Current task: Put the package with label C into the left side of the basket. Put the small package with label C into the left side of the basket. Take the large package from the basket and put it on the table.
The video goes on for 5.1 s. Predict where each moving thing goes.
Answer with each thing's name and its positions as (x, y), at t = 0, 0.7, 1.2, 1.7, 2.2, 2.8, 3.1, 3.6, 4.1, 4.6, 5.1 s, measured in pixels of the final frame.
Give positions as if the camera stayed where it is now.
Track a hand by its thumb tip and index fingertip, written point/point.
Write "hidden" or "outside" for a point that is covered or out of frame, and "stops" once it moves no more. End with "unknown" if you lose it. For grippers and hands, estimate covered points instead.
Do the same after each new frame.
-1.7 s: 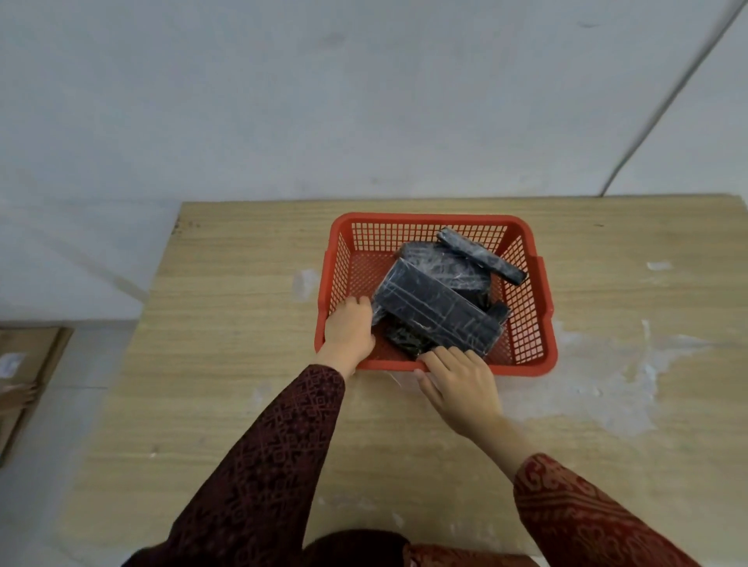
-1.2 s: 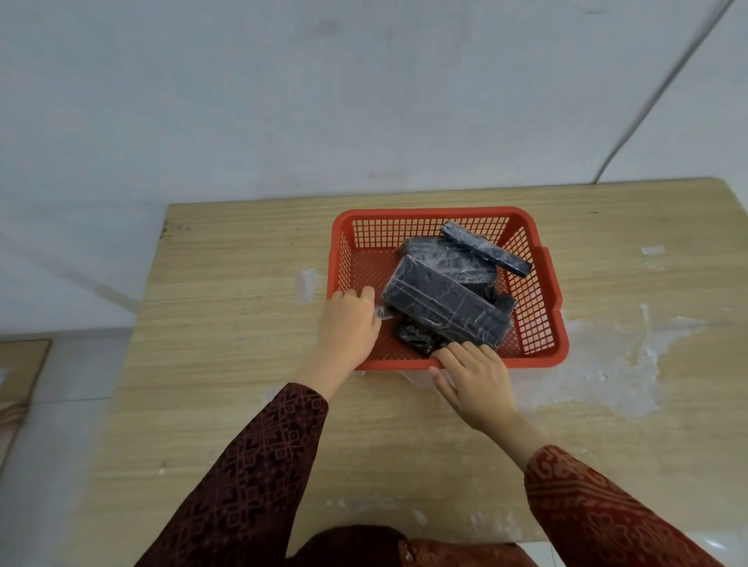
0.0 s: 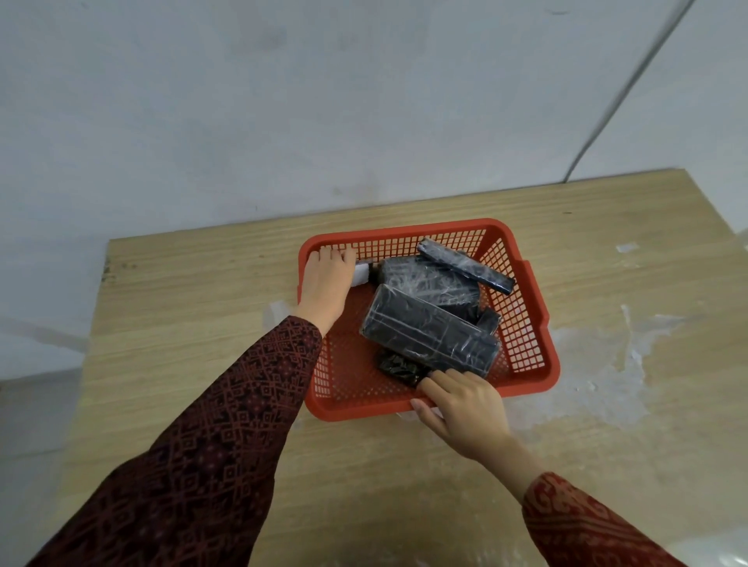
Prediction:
small chunky dark package labeled C: (402, 367) (402, 367) (402, 367) (406, 369) (376, 361) (348, 313) (349, 286) (362, 315) (361, 328) (353, 324) (353, 324)
large flat rectangular black package labeled A: (430, 332) (430, 332) (430, 332) (430, 332) (430, 332) (430, 332) (430, 332) (430, 332) (430, 332) (455, 334) (413, 317)
left hand: (328, 285)/(342, 257) (327, 282)/(340, 272) (345, 337)/(341, 312) (401, 369)/(384, 351) (366, 349)/(358, 335) (347, 310)/(344, 301) (342, 263)/(338, 272) (354, 299)/(347, 288) (357, 336)/(352, 312) (437, 355)/(458, 303) (412, 352)/(386, 291)
right hand: (413, 394)/(430, 398) (414, 395)/(431, 399) (414, 398)/(431, 398) (416, 396)/(431, 400) (417, 395)/(433, 401) (418, 396)/(431, 401) (417, 394)/(431, 400) (417, 395)/(434, 402) (420, 396)/(428, 391) (465, 398)/(469, 399) (440, 392)/(450, 394)

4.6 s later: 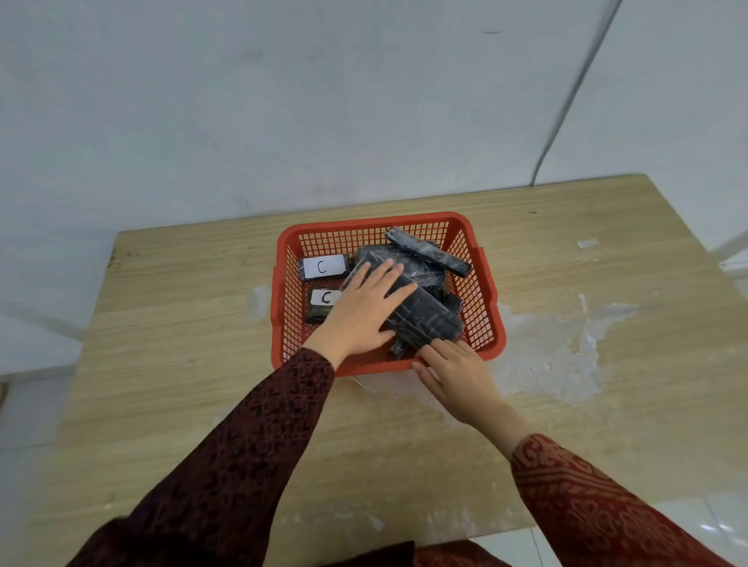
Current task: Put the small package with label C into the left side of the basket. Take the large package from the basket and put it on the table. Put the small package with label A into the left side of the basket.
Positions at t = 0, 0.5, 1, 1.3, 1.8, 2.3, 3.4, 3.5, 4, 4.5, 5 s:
large flat rectangular black package labeled A: (411, 310) (367, 288) (223, 336) (224, 355) (220, 363) stops
long thin black package labeled B: (428, 251) (428, 251) (428, 251) (428, 251) (428, 251) (436, 263) (252, 425) (252, 425) (252, 425) (252, 425) hidden
small slim black package labeled A: (399, 347) (399, 347) (399, 347) (399, 347) (399, 347) (399, 347) (399, 347) (399, 347) (415, 323) (374, 313) (340, 333)
left hand: (395, 328)/(414, 281) (365, 317)/(342, 263) (238, 356)/(194, 342) (248, 363)/(211, 345) (378, 284)/(375, 260) (414, 266)/(429, 246) (271, 354)/(259, 335) (325, 326)/(320, 310) (419, 336)/(400, 314) (360, 307)/(363, 308) (341, 334)/(337, 325)
right hand: (415, 362)/(422, 367) (392, 357)/(404, 362) (369, 354)/(389, 372) (371, 356)/(392, 370) (439, 334)/(450, 353) (439, 336)/(451, 360) (430, 332)/(441, 348) (433, 335)/(444, 353) (436, 340)/(450, 359) stops

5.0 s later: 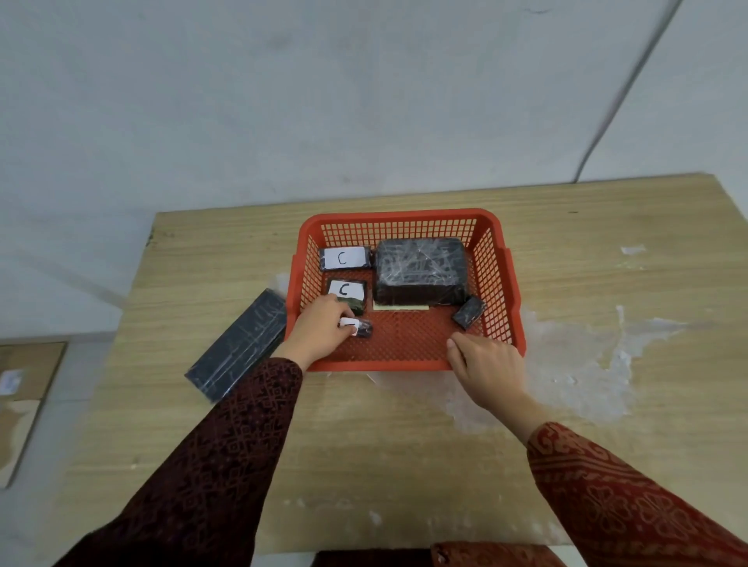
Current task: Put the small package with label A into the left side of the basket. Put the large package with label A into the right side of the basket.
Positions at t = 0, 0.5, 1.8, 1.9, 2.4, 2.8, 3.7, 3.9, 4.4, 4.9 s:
small slim black package labeled A: (353, 327) (350, 308) (336, 304) (336, 304) (336, 304) (357, 304) (347, 311) stops
small short black package labeled A: (469, 312) (469, 312) (411, 307) (384, 312) (346, 330) stops
large thick rounded black package labeled A: (421, 271) (421, 271) (421, 271) (421, 271) (421, 271) (421, 271) (424, 255) (432, 247) (420, 278) (426, 270)
left hand: (356, 327)/(353, 318) (346, 306)/(344, 302) (401, 308)/(413, 303) (375, 316)/(382, 309) (339, 329)/(345, 311) (368, 313)/(370, 295) (389, 234)/(380, 230) (393, 241)/(382, 236) (387, 266)/(378, 248) (399, 264)/(387, 244)
right hand: (452, 341)/(464, 363) (453, 339)/(464, 360) (442, 356)/(465, 366) (442, 354)/(465, 366) (442, 353)/(462, 366) (440, 350)/(458, 364) (456, 280)/(478, 241) (465, 253)/(476, 232) (458, 266)/(473, 236) (444, 266)/(451, 249)

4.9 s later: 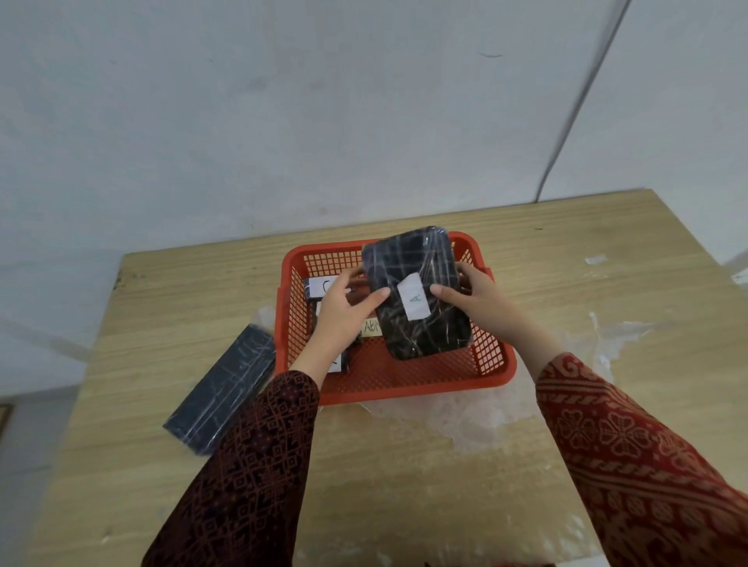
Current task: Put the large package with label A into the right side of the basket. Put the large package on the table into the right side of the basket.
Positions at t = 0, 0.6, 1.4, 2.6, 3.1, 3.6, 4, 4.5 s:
large flat rectangular black package labeled A: (222, 389) (222, 389) (222, 389) (224, 382) (220, 373) (248, 339) (399, 303) (413, 324)
large thick rounded black package labeled A: (416, 293) (418, 302) (416, 277) (410, 284) stops
left hand: (386, 290)/(372, 271) (391, 292)/(385, 270) (412, 309)/(388, 276) (237, 385)/(227, 364) (242, 397)/(211, 367) (252, 366)/(250, 324) (347, 310)/(354, 304) (375, 329)/(359, 322)
right hand: (431, 288)/(434, 271) (444, 282)/(448, 271) (440, 294)/(457, 262) (341, 374)/(358, 378) (339, 386)/(361, 391) (297, 339)/(297, 266) (438, 284)/(448, 273) (454, 335)/(483, 295)

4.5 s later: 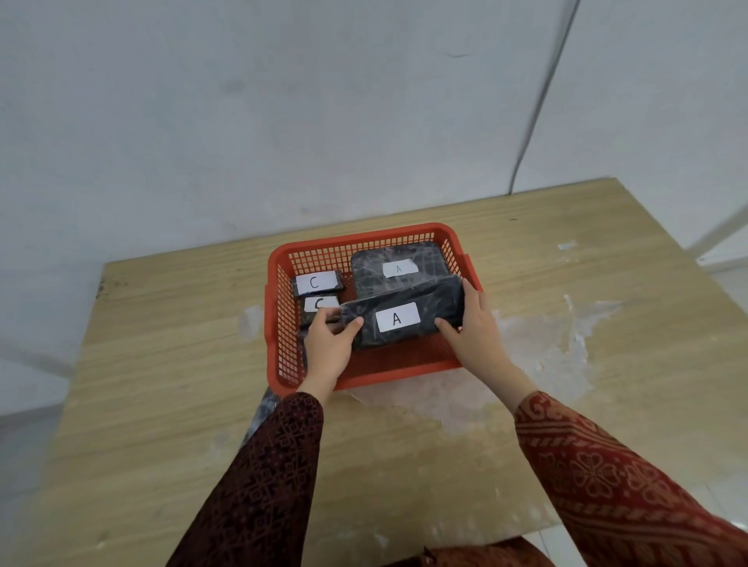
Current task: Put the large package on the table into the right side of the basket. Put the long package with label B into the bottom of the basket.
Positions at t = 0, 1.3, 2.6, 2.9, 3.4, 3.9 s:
long thin black package labeled B: (261, 416) (261, 416) (326, 344) (374, 343) (374, 363) (362, 369)
left hand: (360, 319)/(345, 314) (370, 354)/(367, 335) (318, 346)/(322, 326) (372, 341)/(376, 326) (343, 377)/(343, 359) (327, 374)/(324, 366)
right hand: (437, 321)/(462, 281) (412, 338)/(419, 334) (410, 321)/(407, 315) (404, 313)/(405, 299) (410, 352)/(419, 344) (391, 349)/(413, 372)

